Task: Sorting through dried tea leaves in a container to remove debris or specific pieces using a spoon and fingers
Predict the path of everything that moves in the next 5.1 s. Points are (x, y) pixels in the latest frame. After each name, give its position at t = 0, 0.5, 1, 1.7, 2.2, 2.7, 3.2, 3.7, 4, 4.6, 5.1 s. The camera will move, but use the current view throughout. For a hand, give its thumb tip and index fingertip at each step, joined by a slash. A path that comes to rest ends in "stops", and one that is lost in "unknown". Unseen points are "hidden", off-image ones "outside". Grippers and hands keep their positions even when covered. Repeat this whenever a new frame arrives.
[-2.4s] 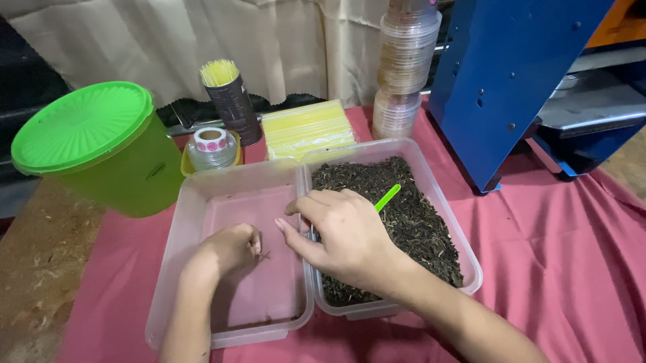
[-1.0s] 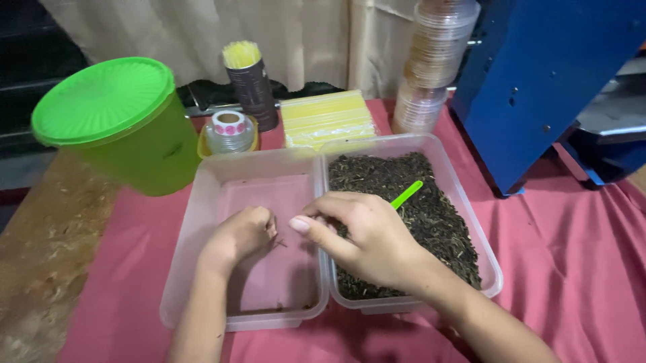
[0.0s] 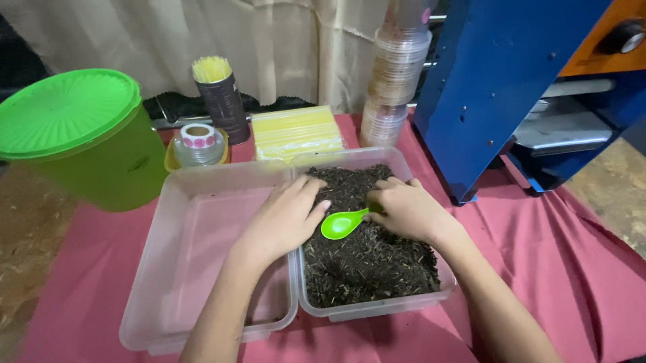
green plastic spoon: (355, 219) (370, 168) (353, 189) (368, 210) (382, 175) (399, 193) (400, 214) (383, 175) (373, 184) (366, 182) (356, 185)
left hand: (324, 203)/(324, 187) (305, 206)/(301, 198) (302, 206)/(295, 205) (303, 205)/(298, 201) stops
right hand: (370, 215)/(369, 206) (382, 167)/(386, 169) (361, 187)/(358, 184) (375, 201)/(376, 199) (397, 173)/(397, 166) (392, 166)/(407, 170) (383, 177)/(396, 186) (386, 159)/(395, 158) (374, 166)/(381, 163) (368, 170)/(368, 169) (365, 169)/(362, 175)

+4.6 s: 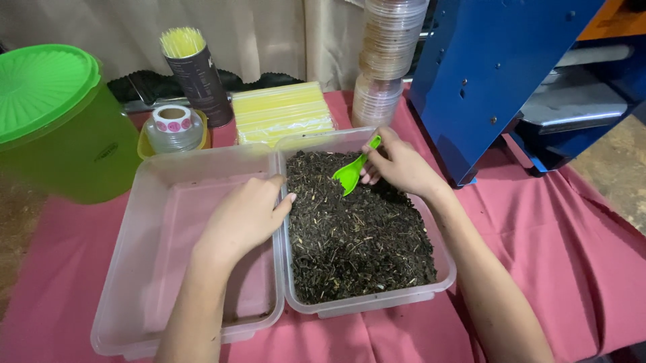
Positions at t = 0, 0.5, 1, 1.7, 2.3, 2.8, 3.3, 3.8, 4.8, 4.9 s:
green plastic spoon: (356, 167) (346, 171) (348, 167) (349, 161) (346, 163) (345, 175) (347, 159) (348, 156) (345, 159) (345, 166)
right hand: (359, 155)/(359, 153) (356, 153)/(353, 160) (363, 144)/(361, 152) (367, 135)/(364, 140) (363, 143)/(359, 152) (359, 147)/(357, 156) (366, 141)/(362, 148) (368, 140)/(365, 146) (364, 142)/(361, 149) (363, 143)/(361, 150)

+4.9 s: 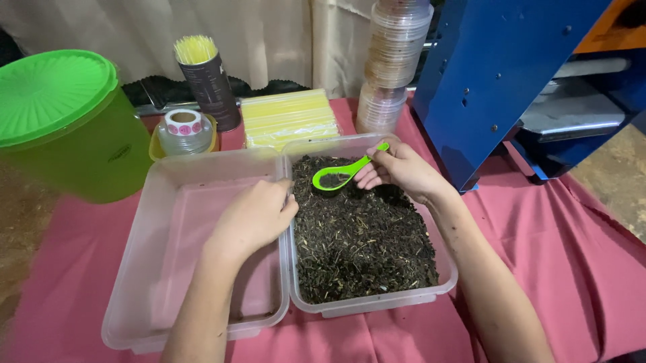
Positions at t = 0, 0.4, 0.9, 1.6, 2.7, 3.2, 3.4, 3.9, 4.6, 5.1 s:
green plastic spoon: (349, 170) (349, 170) (345, 171) (350, 170) (345, 175) (343, 194) (344, 195) (344, 187) (342, 170) (340, 178)
left hand: (291, 197)/(290, 189) (291, 198)/(289, 190) (290, 198)/(288, 193) (291, 198)/(289, 195) (291, 199)/(286, 204) (291, 199)/(288, 201) (291, 199)/(288, 199) (294, 196)/(290, 199) (303, 185)/(307, 175) (305, 186)/(309, 175)
right hand: (367, 149)/(365, 156) (366, 152)/(363, 158) (365, 150)/(362, 157) (368, 151)/(363, 157) (360, 158)/(358, 164) (359, 168)/(353, 176) (359, 171)/(354, 180) (360, 164)/(356, 171) (363, 157)/(359, 160) (358, 165)/(353, 170)

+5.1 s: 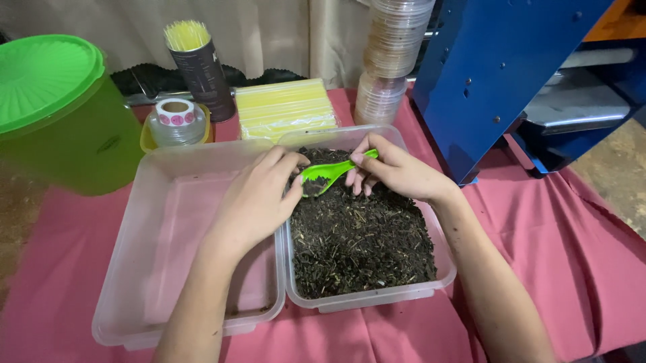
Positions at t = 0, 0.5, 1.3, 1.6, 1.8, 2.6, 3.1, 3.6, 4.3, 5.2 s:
green plastic spoon: (336, 169) (336, 173) (340, 157) (341, 151) (336, 154) (337, 159) (336, 157) (337, 157) (359, 114) (354, 186)
left hand: (300, 177)/(304, 166) (298, 178)/(304, 166) (300, 178)/(303, 161) (292, 178)/(297, 167) (290, 178)/(296, 159) (309, 172)/(287, 135) (308, 176)/(287, 137) (299, 175)/(302, 142) (296, 169)/(293, 134) (290, 166)/(280, 116)
right hand: (354, 156)/(350, 161) (353, 158)/(348, 163) (362, 147)/(359, 149) (362, 143)/(357, 145) (358, 145)/(354, 147) (361, 140)/(358, 144) (362, 139)/(358, 145) (362, 138)/(359, 142) (377, 127)/(381, 112) (362, 172)/(364, 169)

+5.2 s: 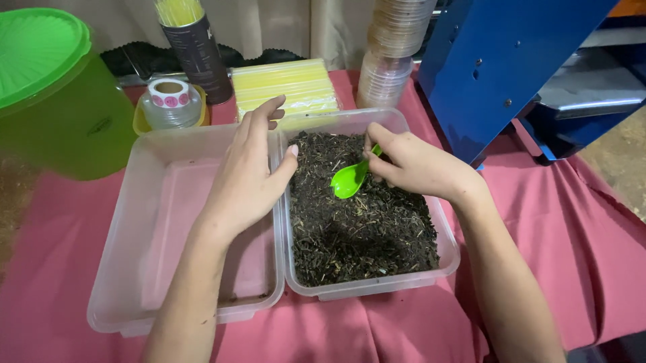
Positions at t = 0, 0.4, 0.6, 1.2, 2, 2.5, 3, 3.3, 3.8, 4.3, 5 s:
green plastic spoon: (357, 173) (352, 181) (351, 184) (350, 163) (347, 161) (347, 160) (342, 161) (340, 162) (338, 159) (339, 163) (343, 160)
thin brown tea stem: hidden hidden hidden (316, 181) (310, 187) (310, 188) (250, 200) (217, 207) hidden hidden hidden
left hand: (290, 152)/(281, 98) (291, 152)/(281, 100) (291, 152)/(284, 103) (308, 179)/(308, 172) (308, 196)/(296, 189) (307, 195)/(298, 193) (256, 205)/(242, 211) (212, 210)/(197, 214) (243, 172)/(244, 170) (307, 190)/(311, 174) (304, 173)/(309, 173)
right hand: (366, 159)/(368, 156) (366, 165)/(363, 166) (370, 161)/(363, 165) (375, 144)/(367, 147) (376, 137)/(367, 137) (374, 135)/(366, 139) (368, 137)/(360, 140) (364, 138)/(358, 139) stops

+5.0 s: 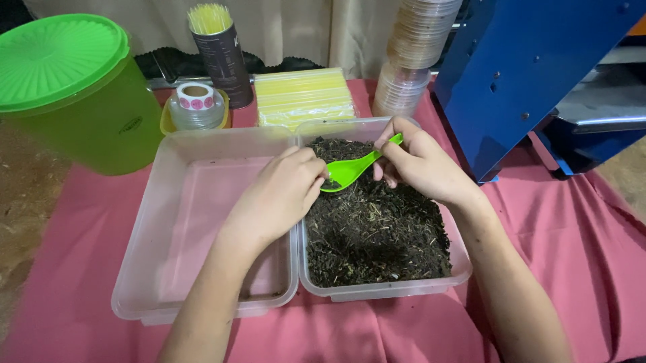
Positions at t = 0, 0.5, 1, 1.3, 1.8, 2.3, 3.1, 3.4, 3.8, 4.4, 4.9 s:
green plastic spoon: (359, 165) (362, 163) (359, 165) (357, 177) (364, 192) stops
dark tea leaf piece with stem: (329, 180) hidden hidden hidden (344, 172) (342, 163) (345, 157) (344, 156) (343, 157) (354, 178) (394, 309)
left hand: (321, 177)/(325, 178) (321, 170)/(321, 171) (326, 171)/(320, 172) (328, 170)/(317, 173) (333, 173)/(340, 163) (332, 161)/(338, 149) (333, 156)/(337, 151) (332, 157)/(336, 152) (331, 155)/(335, 154) (339, 169)/(341, 180) (382, 301)/(377, 310)
right hand: (381, 149)/(372, 150) (376, 157)/(371, 155) (375, 155)/(372, 147) (377, 194)/(368, 181) (354, 184)/(355, 171) (349, 176)/(347, 159) (354, 161)/(351, 159) (356, 158)/(351, 160) (355, 157)/(351, 161) (371, 173)/(370, 182) (431, 310)/(402, 298)

